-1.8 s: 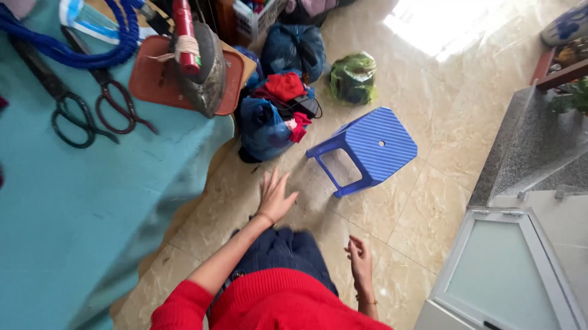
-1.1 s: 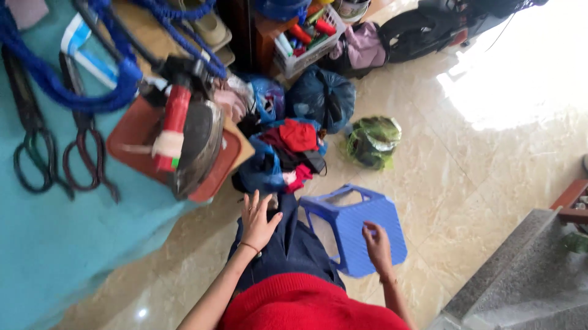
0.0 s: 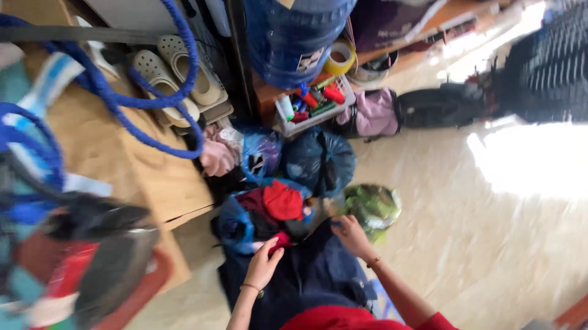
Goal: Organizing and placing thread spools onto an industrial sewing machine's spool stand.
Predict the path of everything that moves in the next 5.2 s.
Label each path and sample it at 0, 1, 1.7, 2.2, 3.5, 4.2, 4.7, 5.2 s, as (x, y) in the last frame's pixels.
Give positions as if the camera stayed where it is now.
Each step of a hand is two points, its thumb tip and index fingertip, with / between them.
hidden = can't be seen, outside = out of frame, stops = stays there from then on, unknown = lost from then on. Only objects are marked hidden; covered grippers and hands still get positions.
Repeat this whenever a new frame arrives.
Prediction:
white plastic basket of thread spools: (314, 103) (313, 102) (321, 118) stops
dark red thread spool: hidden (298, 119) (298, 119) (318, 148) (300, 176) (241, 281) (271, 216) (295, 172)
dark red thread spool: hidden hidden hidden hidden (309, 165) (249, 270) (268, 197) (291, 156)
left hand: (281, 250)/(278, 239) (340, 219)/(339, 215) (336, 215)/(335, 212) (316, 165)/(312, 164) (296, 169)/(305, 166) (244, 277)/(253, 269) (263, 217)/(262, 201) (290, 154)/(291, 151)
right hand: (333, 228)/(332, 220) (318, 121)/(315, 120) (315, 163)/(312, 143) (322, 146)/(326, 141) (303, 153)/(299, 151) (294, 128)/(294, 125) (288, 134)/(287, 127) (309, 122)/(303, 121)

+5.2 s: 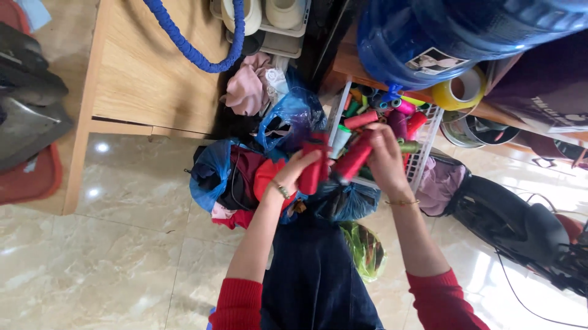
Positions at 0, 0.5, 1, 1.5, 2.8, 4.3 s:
white plastic basket of thread spools: (384, 136) (384, 136) (378, 140) (387, 112) hidden hidden
dark red thread spool: (311, 174) (286, 212) (84, 321) outside outside outside
dark red thread spool: (320, 156) (297, 216) (132, 290) (150, 316) outside outside
dark red thread spool: (355, 154) (311, 211) (146, 301) (166, 326) outside outside
left hand: (321, 153)/(324, 150) (301, 215)/(308, 198) (121, 317)/(144, 283) outside/(157, 305) outside outside
right hand: (375, 135)/(369, 128) (341, 196)/(334, 177) (376, 165)/(366, 162) (364, 152)/(365, 151) outside outside

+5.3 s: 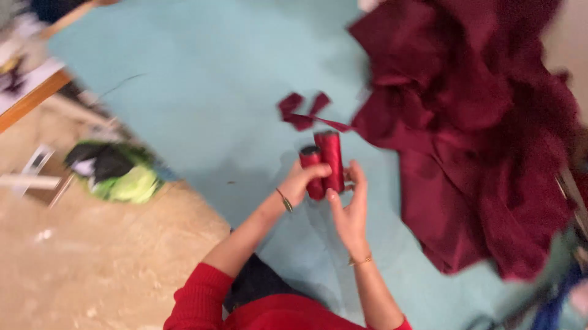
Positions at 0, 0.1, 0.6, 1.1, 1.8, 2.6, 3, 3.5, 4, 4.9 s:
dark red thread spool: (312, 171) (288, 187) (162, 180) (79, 76) (115, 40) (99, 22) (55, 10) stops
dark red thread spool: (322, 151) (291, 158) (168, 147) (158, 59) outside (129, 11) stops
dark red thread spool: (333, 162) (305, 175) (171, 161) (144, 49) outside outside outside (152, 4) stops
left hand: (333, 167)/(329, 158) (310, 183)/(306, 175) (177, 160)/(178, 156) (108, 82)/(99, 67) (108, 30)/(139, 38) (94, 30)/(125, 30) (37, 66)/(51, 73) outside outside outside
right hand: (333, 188)/(359, 164) (298, 192)/(317, 165) (184, 174)/(192, 149) (167, 77)/(182, 50) (174, 7)/outside (192, 26)/outside (183, 1)/outside (185, 10)/outside outside outside

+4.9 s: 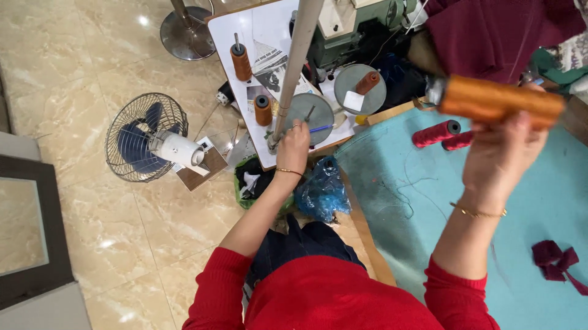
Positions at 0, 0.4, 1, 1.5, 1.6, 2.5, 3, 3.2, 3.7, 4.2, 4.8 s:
large orange thread spool: (496, 102) (506, 171) (433, 162) (450, 166) (451, 166) (414, 144) (414, 144) (414, 144) (404, 145) (489, 174) (496, 171)
left hand: (296, 131)/(302, 135) (340, 144)/(334, 132) (362, 124)/(375, 132) (410, 108)/(417, 104) (424, 106)/(430, 102) (497, 81)/(471, 93) (476, 81)/(465, 84) (468, 76)/(459, 82) (339, 91)/(349, 95) (319, 92)/(328, 94) (306, 102)/(315, 106)
right hand: (522, 117)/(532, 99) (554, 172)/(514, 146) (427, 158)/(451, 152) (443, 162)/(474, 153) (445, 162)/(478, 152) (510, 123)/(496, 87) (475, 84)/(473, 107) (436, 102)/(443, 107) (397, 160)/(400, 138) (488, 172)/(516, 166) (348, 132)/(349, 122)

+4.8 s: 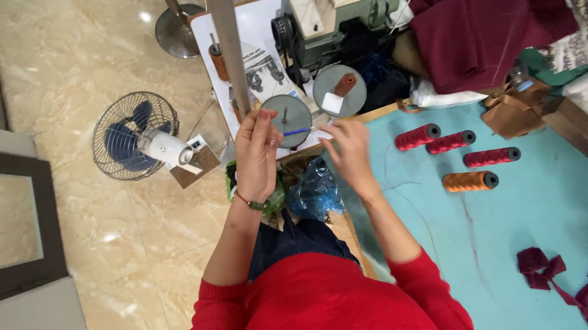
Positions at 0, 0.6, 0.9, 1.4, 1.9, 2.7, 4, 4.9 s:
dark red thread spool: (417, 138) (417, 138) (417, 138) (424, 124) (389, 89) (284, 116) stops
blue pen: (297, 131) (359, 147) (427, 177) stops
left hand: (265, 112)/(275, 117) (271, 112)/(279, 112) (276, 107)/(283, 106) (265, 119)/(271, 116) (332, 141)/(333, 148) (268, 142)/(273, 144) (304, 140)/(313, 142) (285, 202)/(284, 197)
right hand: (322, 140)/(322, 130) (357, 153)/(362, 155) (419, 181)/(432, 177) (422, 128)/(450, 112) (400, 107)/(432, 69) (284, 127)/(281, 91) (323, 108)/(320, 107) (362, 153)/(367, 133)

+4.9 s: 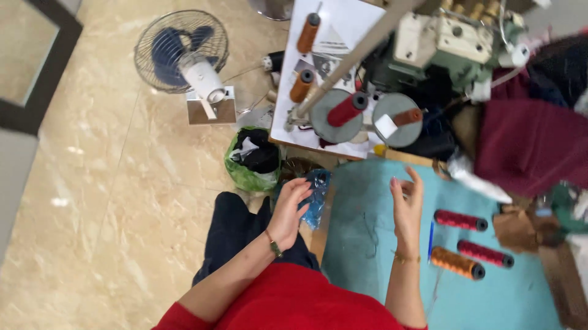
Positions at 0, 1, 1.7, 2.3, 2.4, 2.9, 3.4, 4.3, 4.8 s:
electric fan with blue blades: (186, 57) (186, 57) (160, 16) (185, 26) (183, 30) (221, 28) stops
left hand: (307, 184)/(305, 180) outside outside outside outside outside outside outside outside
right hand: (396, 182)/(410, 168) (178, 166)/(180, 151) outside outside outside/(208, 1) outside outside outside (531, 37)/(533, 37)

